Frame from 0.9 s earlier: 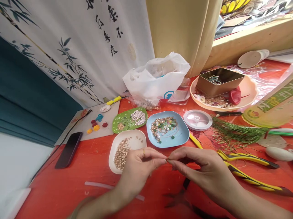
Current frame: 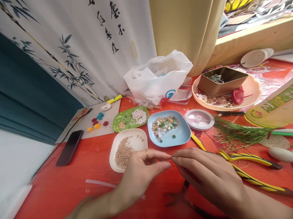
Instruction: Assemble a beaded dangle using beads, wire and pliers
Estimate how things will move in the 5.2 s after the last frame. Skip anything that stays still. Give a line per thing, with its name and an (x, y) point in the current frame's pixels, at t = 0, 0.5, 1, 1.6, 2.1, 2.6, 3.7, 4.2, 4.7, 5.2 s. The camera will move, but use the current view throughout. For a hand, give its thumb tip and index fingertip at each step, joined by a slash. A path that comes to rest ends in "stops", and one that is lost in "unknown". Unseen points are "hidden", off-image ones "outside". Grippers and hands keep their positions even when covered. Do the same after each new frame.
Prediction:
green and gold beaded dangle: (171, 158) (169, 159) (175, 168) (164, 172) (168, 165) (169, 164) (171, 162) (158, 166) (157, 169) (151, 161)
black-handled pliers: (181, 198) (181, 198) (181, 198) (181, 198) (181, 198) (181, 198) (181, 198) (181, 198) (193, 164) (189, 159)
left hand: (170, 162)/(171, 157) (167, 162)/(172, 161) (168, 162)/(169, 162) (168, 161)/(168, 164) (167, 163)/(166, 165) (168, 162)/(168, 164) (170, 162)/(171, 165) (165, 152)/(165, 154) (166, 152)/(164, 151) (159, 145)/(162, 147)
right hand: (181, 163)/(173, 164) (179, 160)/(170, 162) (172, 164)/(172, 167) (173, 166)/(175, 169) (174, 165)/(172, 166) (179, 163)/(175, 169) (175, 161)/(176, 168) (203, 218)/(183, 179) (209, 181)/(191, 165) (188, 163)/(181, 168)

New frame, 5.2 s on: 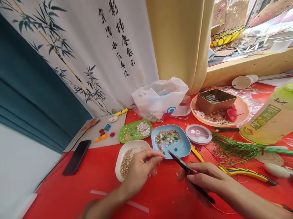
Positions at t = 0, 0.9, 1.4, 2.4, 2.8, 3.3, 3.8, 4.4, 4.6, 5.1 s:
green and gold beaded dangle: (155, 170) (164, 160) (163, 160) (158, 174) (165, 160) (164, 161) (165, 162) (164, 175) stops
black-handled pliers: (189, 171) (187, 177) (187, 177) (188, 179) (189, 176) (188, 178) (189, 181) stops
left hand: (162, 155)/(164, 157) (162, 159)/(168, 161) (162, 161)/(168, 163) (164, 162)/(166, 166) (157, 163)/(164, 166) (165, 166)/(169, 160) (168, 167)/(169, 163) (165, 168)/(171, 167) (164, 167)/(171, 169) (165, 168)/(171, 171)
right hand: (187, 172)/(182, 178) (183, 178)/(183, 188) (186, 179)/(182, 185) (192, 180)/(191, 194) (190, 177)/(190, 190) (190, 180)/(189, 193) (189, 181)/(182, 177) (194, 187)/(186, 192) (195, 187)/(188, 194) (198, 186)/(184, 182)

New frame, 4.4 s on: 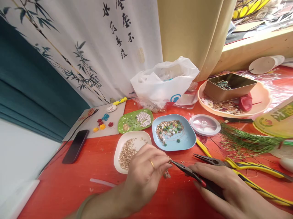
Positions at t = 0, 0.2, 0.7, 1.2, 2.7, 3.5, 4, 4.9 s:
green and gold beaded dangle: (167, 172) (166, 171) (166, 173) (167, 173) (168, 172) (165, 168) (166, 173) (165, 165)
black-handled pliers: (193, 175) (193, 174) (192, 175) (192, 174) (194, 172) (194, 179) (195, 176) (190, 169)
left hand: (169, 163)/(176, 163) (167, 162)/(175, 164) (168, 163)/(175, 166) (170, 162)/(172, 163) (167, 160)/(178, 161) (162, 160)/(173, 160) (169, 160)/(177, 166) (163, 149)/(168, 148)
right hand: (200, 183)/(190, 187) (202, 184)/(193, 190) (204, 182)/(188, 176) (202, 179)/(192, 183) (205, 176)/(194, 182) (207, 187)/(202, 200) (208, 184)/(203, 194) (199, 174)/(185, 156)

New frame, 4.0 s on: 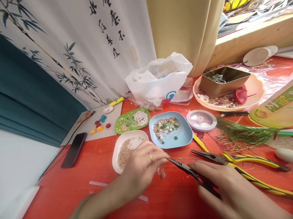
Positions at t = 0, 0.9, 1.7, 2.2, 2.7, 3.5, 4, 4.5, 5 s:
green and gold beaded dangle: (162, 171) (161, 163) (166, 171) (191, 176) (185, 160) (190, 164) (196, 160) (190, 154) (198, 153)
black-handled pliers: (191, 172) (187, 165) (192, 177) (197, 191) stops
left hand: (165, 158)/(173, 163) (159, 147)/(164, 145) (169, 165)/(167, 138) (173, 158)/(178, 141) (184, 168)/(183, 161) (188, 175)/(184, 166) (189, 180)/(186, 176) (187, 176)/(184, 171) (180, 169)/(176, 165)
right hand: (205, 178)/(199, 189) (196, 169)/(181, 153) (166, 182)/(163, 165) (189, 177)/(189, 182) (183, 149)/(177, 141) (185, 152)/(181, 149) (201, 144)/(195, 143) (195, 139)/(187, 137) (204, 140)/(192, 136)

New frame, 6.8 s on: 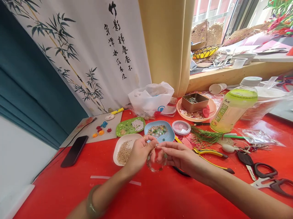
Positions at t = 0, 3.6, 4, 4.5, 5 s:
left hand: (157, 139)/(156, 143) (163, 170)/(171, 163) (171, 145)/(174, 146) (185, 143)/(184, 144) (183, 137)/(184, 139)
right hand: (162, 147)/(159, 151) (189, 139)/(189, 142) (189, 129)/(188, 131) (185, 135)/(182, 132) (186, 136)/(182, 132)

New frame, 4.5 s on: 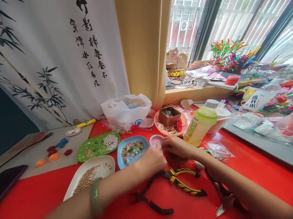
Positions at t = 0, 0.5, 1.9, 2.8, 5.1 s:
round clear wire spool: (156, 141) (156, 141) (156, 141) (156, 141) (163, 148)
left hand: (161, 161)/(160, 162) (159, 154)/(160, 156) (146, 130)/(151, 131) (161, 142)/(160, 140) (161, 153)/(160, 143)
right hand: (161, 152)/(158, 148) (162, 152)/(158, 148) (170, 131)/(166, 132) (164, 141)/(158, 139) (182, 139)/(183, 144)

